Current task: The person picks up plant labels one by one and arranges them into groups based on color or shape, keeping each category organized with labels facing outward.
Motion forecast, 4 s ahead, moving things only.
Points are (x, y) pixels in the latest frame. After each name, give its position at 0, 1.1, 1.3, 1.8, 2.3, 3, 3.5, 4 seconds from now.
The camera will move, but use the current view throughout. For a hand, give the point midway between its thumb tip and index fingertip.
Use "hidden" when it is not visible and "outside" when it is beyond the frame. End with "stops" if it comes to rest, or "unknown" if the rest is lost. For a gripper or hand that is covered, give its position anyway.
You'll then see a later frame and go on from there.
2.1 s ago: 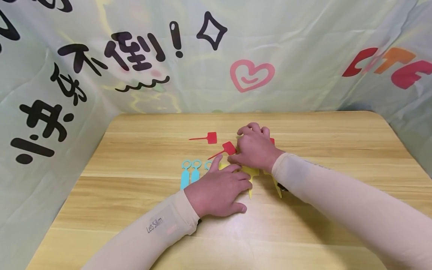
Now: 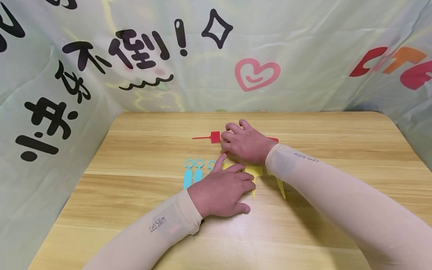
red T-shaped plant label: hidden (248, 136) (264, 135) (282, 143) (288, 149) (292, 145) (289, 145) (288, 149)
right hand: (233, 148) (260, 133) (274, 134) (291, 140) (294, 147) (298, 143) (294, 143) (277, 139)

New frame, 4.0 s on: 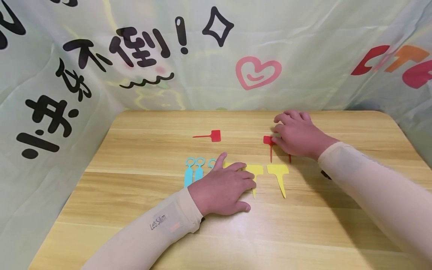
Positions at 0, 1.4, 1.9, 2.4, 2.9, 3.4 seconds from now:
red T-shaped plant label: (213, 136) (212, 137) (227, 131) (264, 135) (300, 139) (307, 145)
right hand: (277, 138) (223, 138) (239, 130) (273, 134) (307, 139) (315, 145)

